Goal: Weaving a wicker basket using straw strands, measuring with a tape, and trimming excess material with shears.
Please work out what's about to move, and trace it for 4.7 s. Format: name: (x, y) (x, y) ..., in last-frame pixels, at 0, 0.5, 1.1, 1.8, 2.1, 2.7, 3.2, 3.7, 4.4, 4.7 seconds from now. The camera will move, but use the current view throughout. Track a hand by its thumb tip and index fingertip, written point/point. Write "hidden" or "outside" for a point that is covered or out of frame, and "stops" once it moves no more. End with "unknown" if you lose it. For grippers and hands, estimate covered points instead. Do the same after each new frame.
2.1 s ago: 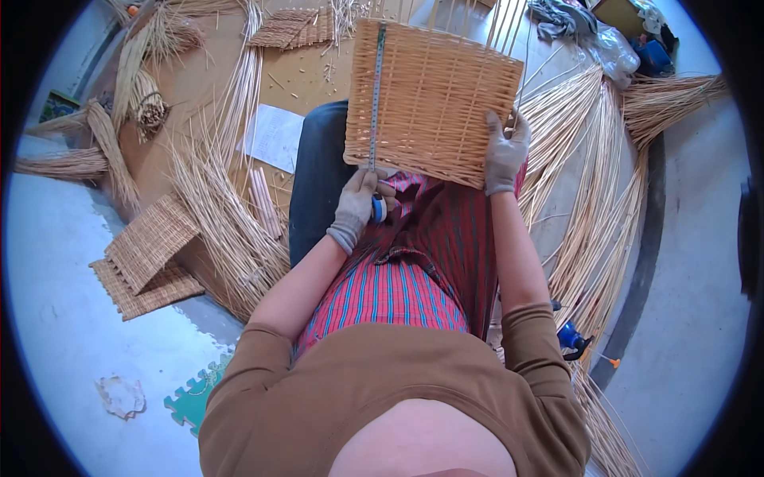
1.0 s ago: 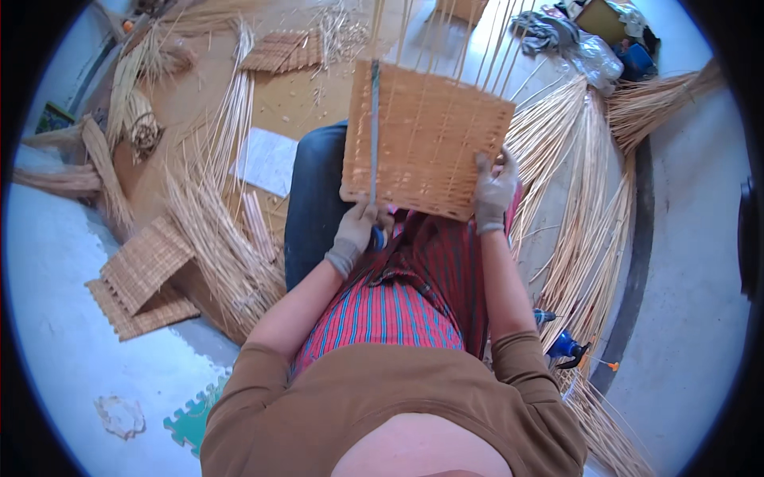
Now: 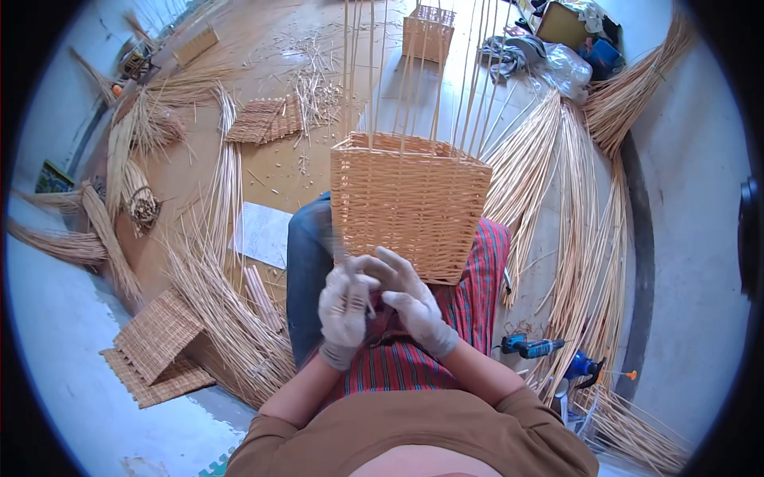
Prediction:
unfinished wicker basket with upright stakes: (408, 209) (408, 209) (408, 209) (385, 211) (387, 211) (408, 199) (366, 206) (417, 235) (400, 247) (401, 243)
blue and white tape measure: (356, 296) (403, 294) (482, 284) (481, 284) (480, 284) (482, 281) (442, 262) (482, 277) (451, 146) (467, 158)
left hand: (358, 282)/(371, 282) (321, 233)/(333, 230) (300, 118)/(304, 113) (335, 119)/(336, 104) (318, 111)/(313, 94) (328, 148)/(321, 135) (442, 157)/(425, 129) (361, 182)/(360, 155) (323, 192)/(319, 178) (326, 185)/(322, 171)
right hand: (385, 295)/(378, 251) (403, 287)/(390, 286) (497, 261)/(483, 266) unknown

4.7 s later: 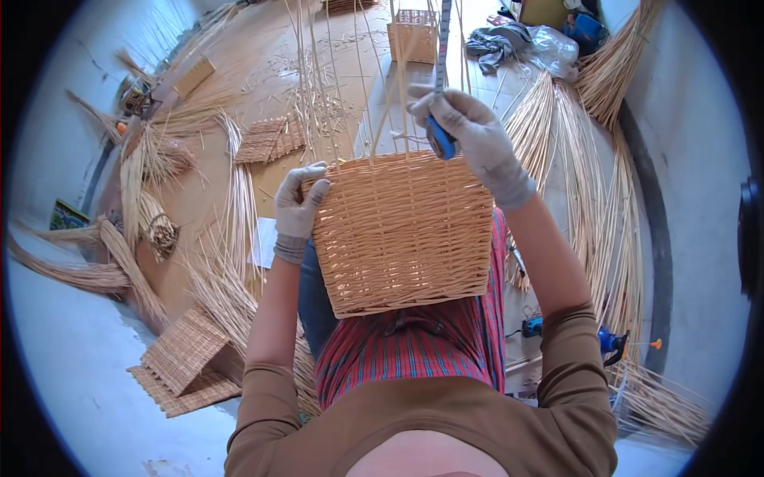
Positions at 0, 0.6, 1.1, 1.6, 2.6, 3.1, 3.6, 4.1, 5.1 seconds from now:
unfinished wicker basket with upright stakes: (403, 233) (401, 231) (409, 224) (397, 223) (400, 209) (400, 209) (400, 209) (400, 209) (411, 210)
blue and white tape measure: (441, 138) (466, 261) (414, 322) (402, 309) hidden hidden hidden hidden (476, 328)
left hand: (325, 185)/(320, 173) (321, 183)/(316, 171) (339, 190)/(320, 176) (332, 201)/(307, 174) (349, 395)/(340, 395) (347, 419)/(338, 417) (328, 412)/(328, 414) (324, 401)/(325, 401) (323, 148)/(324, 135)
right hand: (437, 99)/(415, 102) (458, 223)/(450, 235) (411, 297)/(403, 308) (402, 285)/(396, 294) (461, 315)/(447, 304) (475, 317)/(454, 305) (469, 311)/(446, 298) (441, 302)/(423, 292) (352, 78)/(354, 77)

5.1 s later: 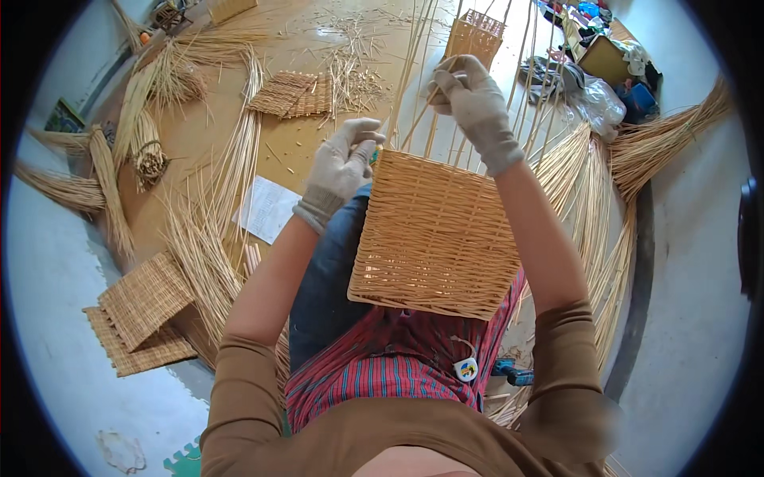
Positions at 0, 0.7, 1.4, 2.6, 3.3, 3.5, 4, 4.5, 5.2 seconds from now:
unfinished wicker basket with upright stakes: (438, 235) (438, 237) (433, 239) (438, 242) (429, 235) (429, 233) (429, 235) (481, 285) (450, 265)
single straw strand: (418, 119) (404, 117) (395, 135) (508, 160) (530, 181) (534, 179) (531, 196) (516, 233) (479, 185)
left hand: (372, 140)/(377, 124) (388, 151)/(389, 141) (388, 152)/(389, 142) (464, 195)/(487, 162) (496, 176)/(495, 173) (496, 177)/(497, 175) (512, 189)/(503, 184) (483, 211)/(470, 210) (414, 165)/(426, 171)
right hand: (436, 74)/(437, 73) (406, 79)/(416, 79) (395, 110)/(403, 112) (521, 144)/(523, 131) (539, 173)/(540, 170) (536, 178)/(539, 175) (530, 194)/(533, 192) (533, 235)/(529, 225) (519, 169)/(521, 146)

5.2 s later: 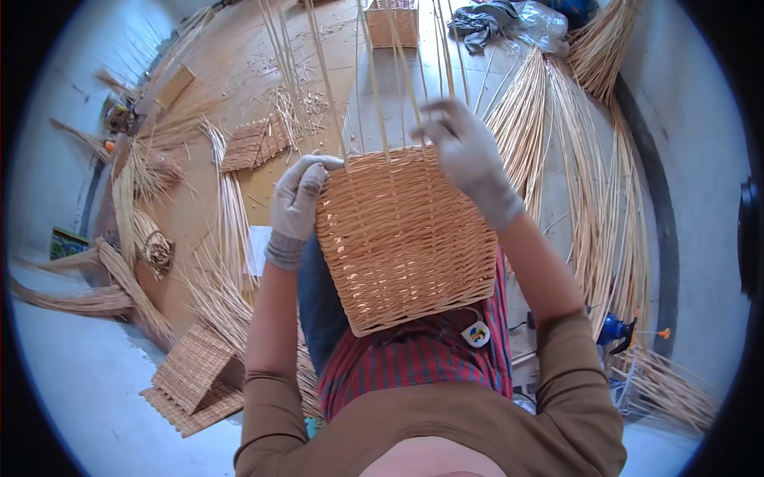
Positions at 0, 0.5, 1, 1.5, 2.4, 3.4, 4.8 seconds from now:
unfinished wicker basket with upright stakes: (406, 238) (408, 242) (405, 229) (420, 213) (420, 213) (414, 207) (345, 174)
blue and white tape measure: (476, 334) (476, 334) (476, 334) (479, 328) (461, 326) (414, 339) (412, 191)
left hand: (320, 167)/(337, 166) (328, 161)/(341, 139) (333, 162)/(329, 124) (399, 190)/(394, 170) (317, 165)/(327, 167) (327, 131)/(327, 121) (301, 225)/(282, 207)
right hand: (419, 121)/(416, 99) (404, 126)/(406, 72) (435, 240)/(444, 201) (461, 336)/(465, 310) (454, 323)/(453, 323) (406, 309)/(398, 322) (425, 171)/(415, 177)

